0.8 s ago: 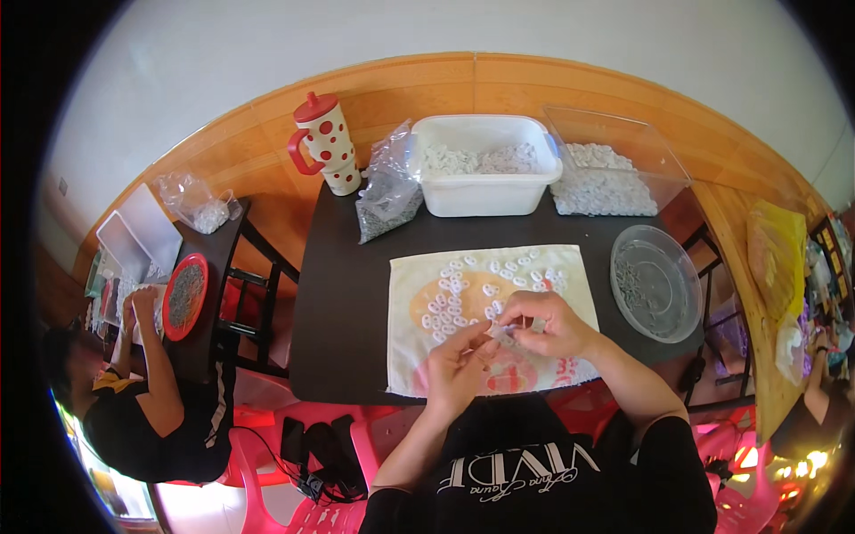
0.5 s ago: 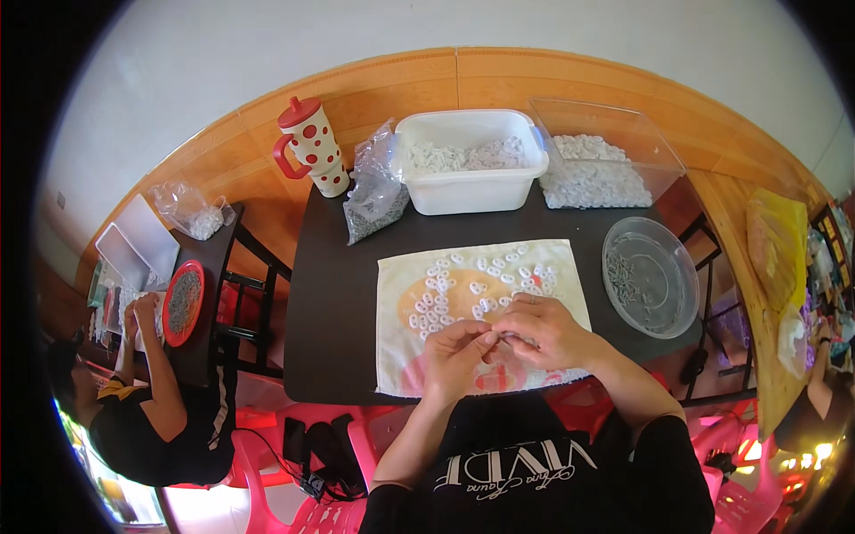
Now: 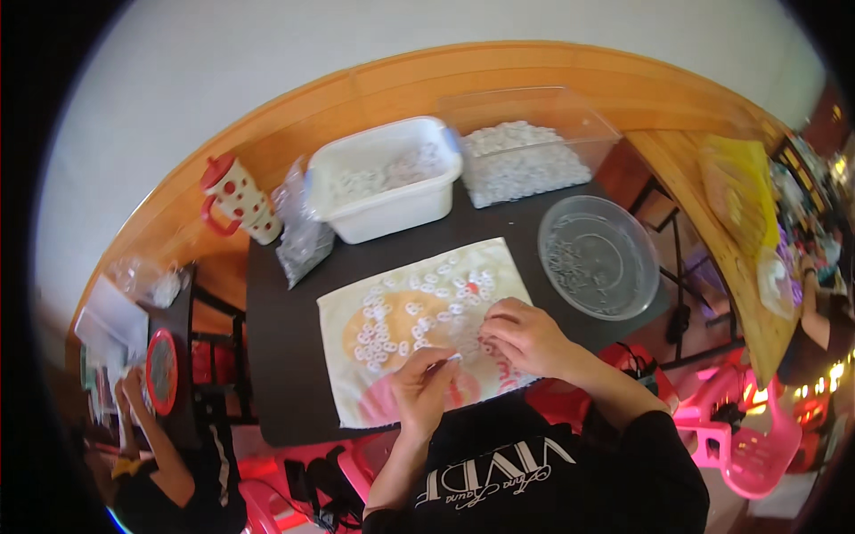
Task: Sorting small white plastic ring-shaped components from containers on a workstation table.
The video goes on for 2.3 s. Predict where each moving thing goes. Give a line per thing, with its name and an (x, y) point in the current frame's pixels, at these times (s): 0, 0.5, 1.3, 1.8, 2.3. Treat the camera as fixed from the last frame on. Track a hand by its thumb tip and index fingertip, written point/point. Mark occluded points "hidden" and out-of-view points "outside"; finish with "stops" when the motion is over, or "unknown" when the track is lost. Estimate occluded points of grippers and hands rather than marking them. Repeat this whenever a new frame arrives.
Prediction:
small gray metal pin: hidden hidden (591, 263) (459, 356) (447, 358)
right hand: (496, 340)/(489, 330) (610, 291)/(605, 284) (598, 268)/(596, 263) (473, 356)/(468, 351) (455, 358)/(454, 356)

